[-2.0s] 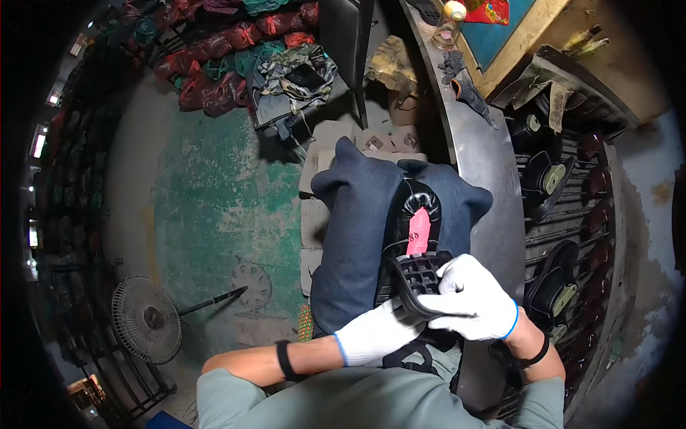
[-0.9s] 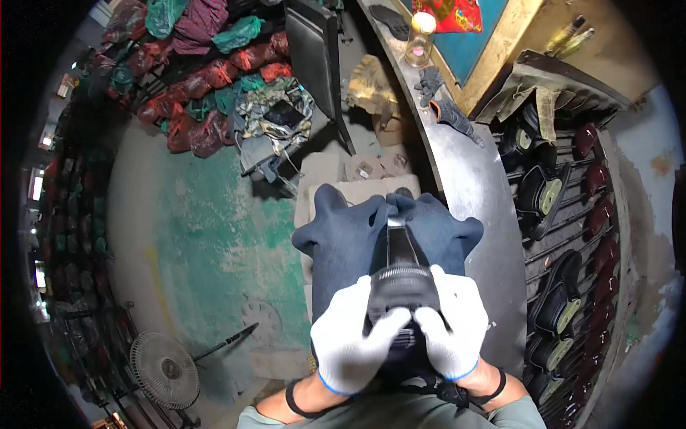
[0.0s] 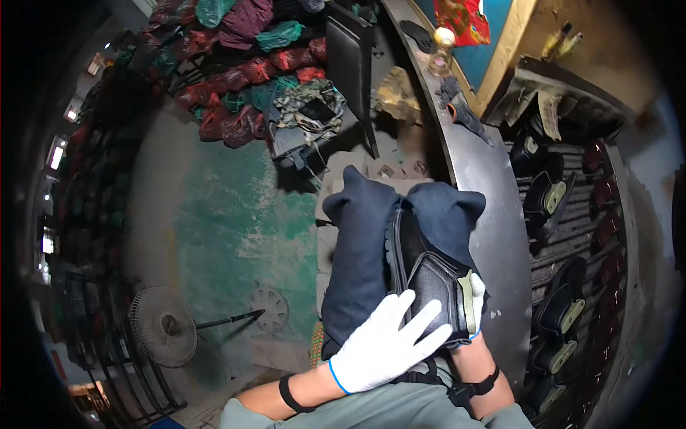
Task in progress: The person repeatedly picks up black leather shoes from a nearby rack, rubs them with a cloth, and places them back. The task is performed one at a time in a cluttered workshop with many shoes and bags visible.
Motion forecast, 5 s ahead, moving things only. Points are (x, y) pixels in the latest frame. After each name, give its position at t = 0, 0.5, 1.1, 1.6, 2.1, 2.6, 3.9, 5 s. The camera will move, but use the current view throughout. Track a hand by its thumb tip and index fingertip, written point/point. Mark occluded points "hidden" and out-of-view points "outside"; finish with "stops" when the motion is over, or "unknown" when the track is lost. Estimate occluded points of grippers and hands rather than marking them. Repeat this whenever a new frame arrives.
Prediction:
black leather shoe on a last: (434, 281) (422, 288) (380, 299) (523, 297) (564, 288) stops
black leather shoe on a last: (544, 198) (544, 198) (544, 198) (544, 198) (544, 198) (553, 226) (444, 269) (408, 253)
black rubber sole: (560, 209) (560, 209) (560, 209) (560, 209) (511, 237) (415, 280) (389, 239) (380, 200)
left hand: (417, 348)/(438, 320) (399, 268)/(392, 225) (369, 275)/(367, 240) (523, 224)/(528, 219) (553, 271)/(556, 266) (410, 265)/(396, 211) (391, 186)/(427, 171) (397, 236)/(422, 175)
right hand: (475, 276)/(434, 269) (442, 353)/(460, 245) (387, 361)/(397, 301) (509, 348)/(535, 296) (561, 299)/(588, 286) (558, 238)/(551, 230) (432, 347)/(477, 272) (406, 326)/(439, 262)

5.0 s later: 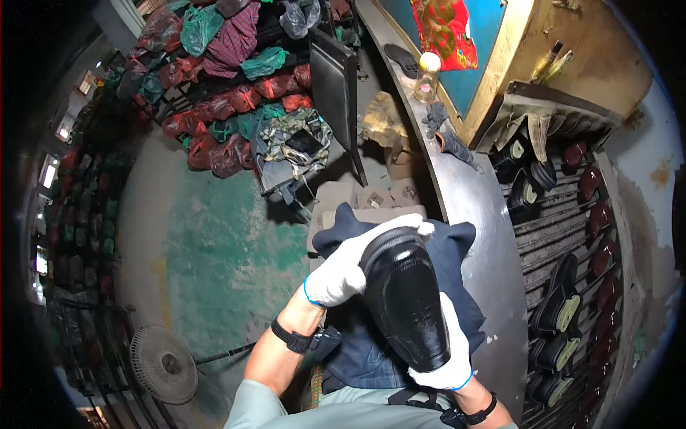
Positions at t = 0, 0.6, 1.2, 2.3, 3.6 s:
black leather shoe on a last: (407, 300) (391, 295) (402, 284) (397, 301) (390, 308)
black rubber sole: (377, 245) (405, 309) (398, 333) (393, 343) hidden
left hand: (396, 287)/(418, 220) (405, 381)/(422, 371) (398, 363)/(397, 338) (421, 359)/(387, 307) (341, 296)/(368, 276)
right hand: (408, 361)/(436, 299) (441, 262)/(423, 243) (422, 369)/(403, 342) (414, 346)/(421, 318) (394, 387)/(430, 307)

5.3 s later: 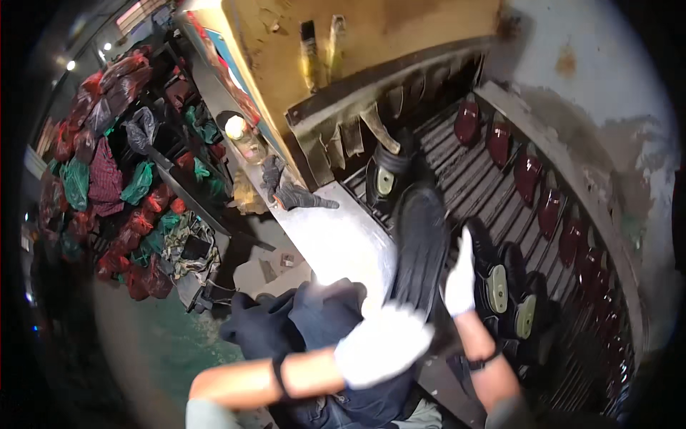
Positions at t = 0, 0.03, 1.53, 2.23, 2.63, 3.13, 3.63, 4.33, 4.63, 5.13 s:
black leather shoe on a last: (414, 204) (414, 204) (324, 375) (314, 374) (309, 355) (315, 351) (307, 359) (271, 396) (342, 396) (324, 388)
black rubber sole: (418, 252) (396, 281) (228, 363) (245, 372) (307, 383) (285, 424) (267, 378) outside hidden hidden
left hand: (419, 322)/(419, 318) (400, 368)/(398, 363) (214, 396)/(240, 327) outside/(238, 363) (357, 419)/(366, 410) outside/(329, 410) (294, 395)/(267, 373) outside/(240, 413) outside/(322, 422) (285, 388)/(275, 361)
right hand: (438, 269)/(464, 233) (421, 253)/(453, 221) outside/(336, 385) (318, 410)/(294, 371) (286, 357)/(273, 333) outside/(315, 426) (316, 389)/(304, 357) outside/(292, 417) (363, 382)/(332, 384) outside/(333, 377)

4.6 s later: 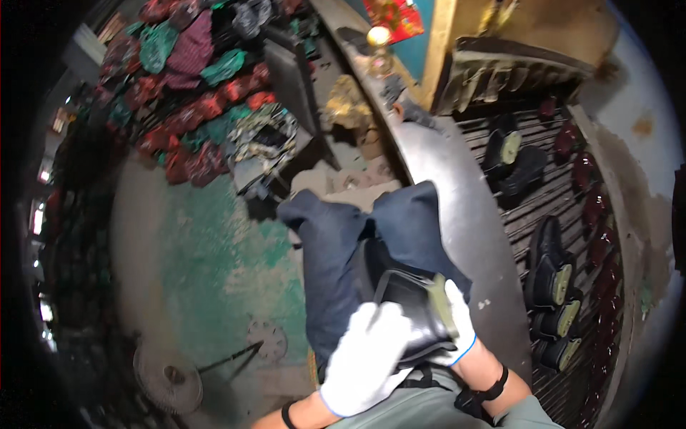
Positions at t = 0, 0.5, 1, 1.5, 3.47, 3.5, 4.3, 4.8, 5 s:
black leather shoe on a last: (407, 306) (397, 289) (342, 319) (392, 283) (519, 261) (521, 258) (547, 228) stops
black rubber sole: (523, 177) (523, 177) (523, 177) (523, 177) (523, 177) (523, 177) (390, 250) (389, 260) (397, 264)
left hand: (404, 359)/(400, 318) (369, 271)/(356, 246) (325, 294)/(323, 267) (319, 220)/(338, 202) (508, 220)/(509, 199) (512, 220)/(516, 197) (384, 298)/(361, 252) (387, 245)/(380, 198) (386, 236)/(389, 205)
right hand: (444, 290)/(406, 288) (423, 358)/(418, 276) (356, 374)/(354, 295) (439, 334)/(412, 265) (529, 288)/(535, 254) (535, 284)/(539, 259) (523, 206)/(550, 188) (539, 202)/(542, 188) (501, 169)/(532, 174)

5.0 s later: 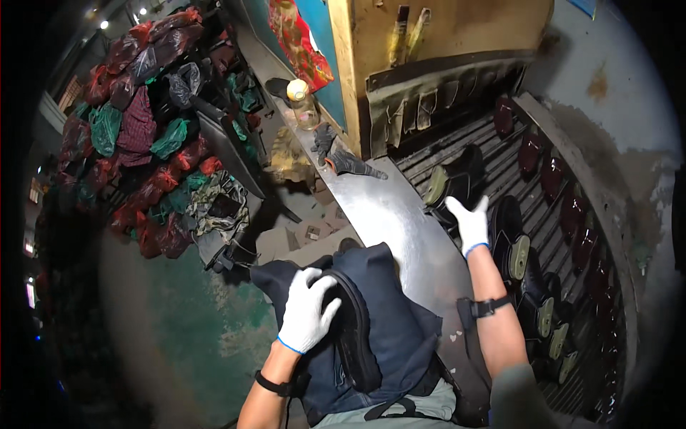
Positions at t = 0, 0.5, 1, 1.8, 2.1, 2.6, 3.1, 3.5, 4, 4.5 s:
black leather shoe on a last: (456, 184) (456, 184) (439, 272) (326, 365) (329, 359) (336, 352) (320, 310) (353, 312) (325, 320) (321, 309)
black rubber sole: (354, 330) (331, 340) (318, 356) (273, 319) (277, 313) (310, 325) (343, 349) (357, 368) (326, 359) (319, 335)
left hand: (336, 306)/(331, 280) (314, 307)/(321, 277) (293, 318)/(307, 283) (250, 351)/(294, 283) (253, 351)/(300, 283) (309, 396)/(305, 317) (373, 393)/(387, 380) (378, 400)/(382, 383) (319, 371)/(299, 345) (317, 349)/(299, 335)
right hand: (450, 200)/(487, 193) (440, 192)/(483, 179) (484, 293)/(417, 261) (367, 420)/(365, 354) (366, 414)/(368, 347) (345, 383)/(337, 320) (320, 351)/(309, 334) (362, 409)/(335, 394) (344, 377)/(339, 344) (331, 352)/(332, 310)

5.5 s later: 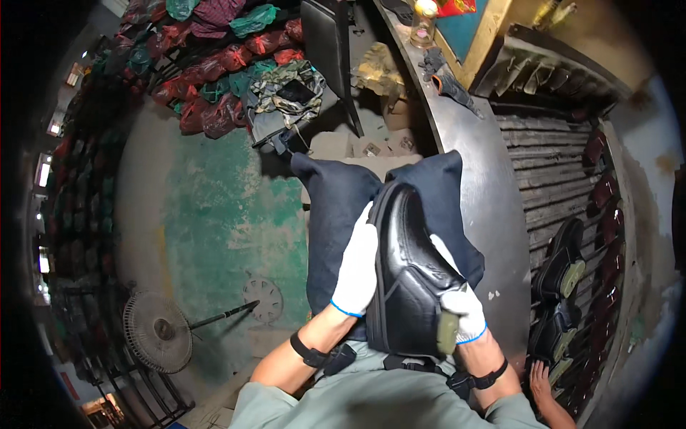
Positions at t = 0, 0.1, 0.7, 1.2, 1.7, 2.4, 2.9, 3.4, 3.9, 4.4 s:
black leather shoe on a last: (413, 273) (403, 260) (374, 266) (396, 269) (549, 221) (553, 235) (555, 245) stops
left hand: (369, 229)/(376, 206) (366, 231)/(390, 224) (346, 238)/(370, 230) (411, 203)/(413, 199) (519, 149)/(509, 131) (560, 61)/(563, 35) (553, 79)/(561, 55) (357, 191)/(339, 165) (310, 283)/(316, 286) (302, 250)/(295, 242)
right hand: (441, 299)/(429, 245) (426, 299)/(442, 238) (387, 242)/(410, 186) (416, 336)/(443, 256) (554, 241)/(573, 228) (499, 298)/(503, 308) (499, 300)/(505, 311) (517, 275)/(522, 280) (489, 271)/(494, 258) (467, 262)/(475, 250)

